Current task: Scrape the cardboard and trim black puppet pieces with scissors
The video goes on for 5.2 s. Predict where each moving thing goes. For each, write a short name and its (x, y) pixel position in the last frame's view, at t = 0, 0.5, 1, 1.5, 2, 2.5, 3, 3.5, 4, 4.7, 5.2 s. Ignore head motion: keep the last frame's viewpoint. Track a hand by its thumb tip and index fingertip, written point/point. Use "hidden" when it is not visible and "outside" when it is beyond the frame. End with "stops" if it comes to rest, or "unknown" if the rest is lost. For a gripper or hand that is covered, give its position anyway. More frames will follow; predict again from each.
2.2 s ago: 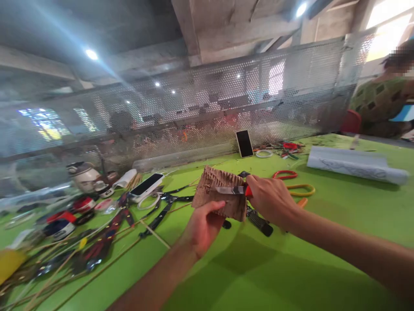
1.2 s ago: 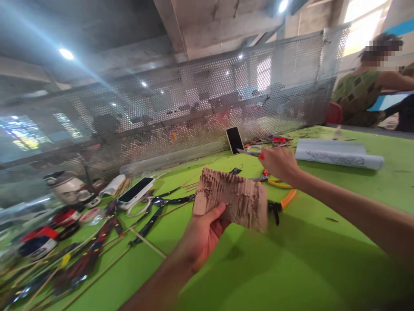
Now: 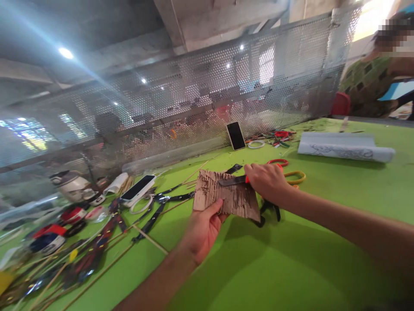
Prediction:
brown corrugated cardboard piece: (226, 194) (228, 195) (224, 232) outside outside outside outside outside outside outside outside
red-handled utility knife: (247, 179) (246, 179) (284, 157) (269, 256) (287, 217) outside outside (401, 272) outside outside outside
left hand: (220, 199)/(214, 184) (221, 200)/(217, 185) (222, 239)/(211, 210) outside/(240, 270) outside/(260, 305) outside outside outside outside outside outside
right hand: (253, 173)/(251, 175) (253, 173)/(250, 174) (282, 157)/(286, 160) (264, 244)/(266, 258) (267, 225)/(281, 235) outside outside (374, 283)/(413, 308) outside outside unknown

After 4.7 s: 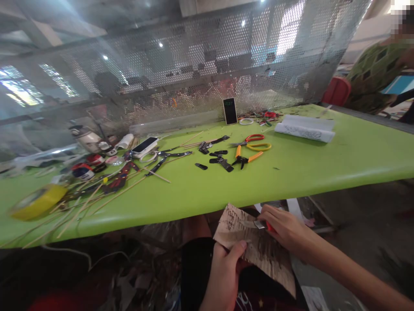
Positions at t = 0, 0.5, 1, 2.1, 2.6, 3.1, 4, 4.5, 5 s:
brown corrugated cardboard piece: (254, 244) (251, 239) (242, 231) (242, 236) (245, 237) (250, 241) (256, 242) (261, 242) (254, 245)
red-handled utility knife: (270, 227) (270, 233) (270, 240) (259, 241) (261, 224) (265, 226) (271, 230) (279, 225) (318, 226)
left hand: (244, 239)/(232, 221) (243, 238)/(233, 225) (240, 237)/(231, 225) (241, 242)/(237, 227) (239, 241)/(240, 239) (244, 243)/(243, 236) (252, 253)/(245, 237) (253, 252)/(245, 237) (247, 255)/(240, 248)

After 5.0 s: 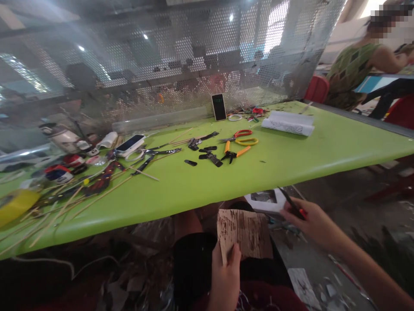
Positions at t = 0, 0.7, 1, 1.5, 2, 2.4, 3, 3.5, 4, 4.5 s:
brown corrugated cardboard piece: (243, 234) (248, 238) (253, 240) (254, 248) (248, 245) (230, 244) stops
red-handled utility knife: (299, 211) (266, 225) (268, 228) (303, 197) (285, 212) (267, 228) (267, 236) (264, 237) (262, 240) (264, 233)
left hand: (236, 243)/(230, 238) (244, 242)/(237, 234) (252, 244)/(244, 236) (249, 249)/(242, 242) (241, 251)/(234, 248) (240, 250)/(237, 248) (241, 248)/(235, 234) stops
right hand: (280, 211)/(288, 218) (265, 226)/(263, 225) (269, 227)/(266, 224) (293, 200)/(298, 204) unknown

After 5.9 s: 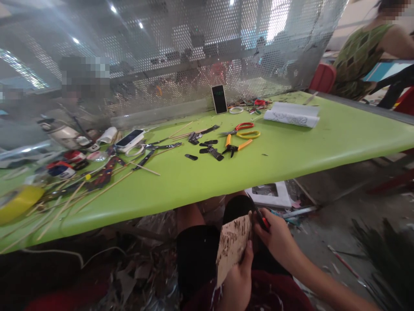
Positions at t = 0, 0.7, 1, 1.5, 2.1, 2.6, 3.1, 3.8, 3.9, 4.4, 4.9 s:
brown corrugated cardboard piece: (235, 243) (228, 229) (225, 232) (225, 239) (224, 235) (218, 233) (218, 233) (221, 233) (219, 229) (224, 231) (223, 231)
red-handled utility knife: (265, 222) (303, 219) (272, 226) (259, 233) (264, 227) (257, 236) (259, 233) (261, 227) (262, 229) (253, 233) (255, 233)
left hand: (251, 246)/(249, 240) (236, 231)/(232, 224) (238, 235)/(234, 231) (239, 241)/(235, 237) (240, 240)/(236, 235) (231, 233)/(229, 229) (231, 233)/(229, 230) (234, 233)/(229, 227) (232, 231)/(231, 227) (234, 229)/(225, 219) unknown
right hand: (256, 222)/(256, 224) (299, 217)/(306, 219) (254, 222)/(261, 228) (256, 234)/(256, 235) (258, 229)/(263, 233) (249, 233)/(249, 232) (250, 233)/(252, 234) (253, 227)/(253, 230) (252, 230)/(246, 220) (255, 232)/(249, 233) (254, 231)/(247, 227)

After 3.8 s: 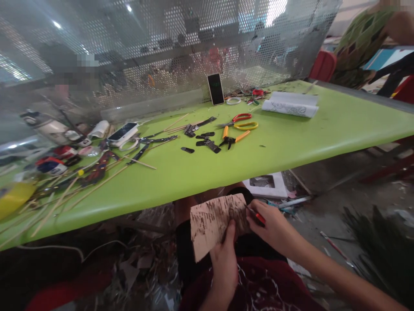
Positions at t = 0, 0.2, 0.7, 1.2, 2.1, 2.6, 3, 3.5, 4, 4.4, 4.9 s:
brown corrugated cardboard piece: (219, 223) (218, 219) (222, 222) (221, 221) (219, 220) (221, 223) (229, 217) (225, 216) (222, 228) (226, 227) (219, 216)
red-handled utility knife: (259, 217) (260, 219) (250, 223) (253, 223) (264, 216) (261, 219) (259, 219) (258, 215) (254, 213) (252, 213) (256, 219)
right hand: (251, 216)/(251, 219) (250, 220)/(244, 211) (253, 222)/(247, 222) (251, 221)/(245, 217) (247, 217)/(246, 215) (248, 217)/(242, 214) (253, 219)/(243, 218) (253, 215)/(248, 214) (243, 212)/(247, 220) (246, 215)/(253, 219) (249, 220)/(255, 225)

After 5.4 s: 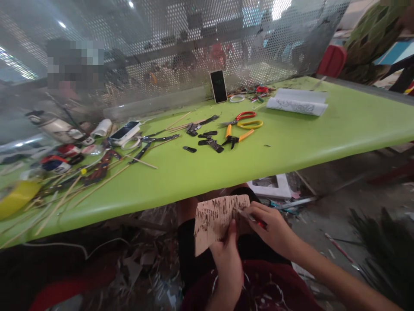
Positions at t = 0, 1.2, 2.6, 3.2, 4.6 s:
brown corrugated cardboard piece: hidden (243, 220) (242, 221) (219, 215) (228, 221)
red-handled utility knife: (259, 223) hidden (287, 228) (298, 213) (249, 214)

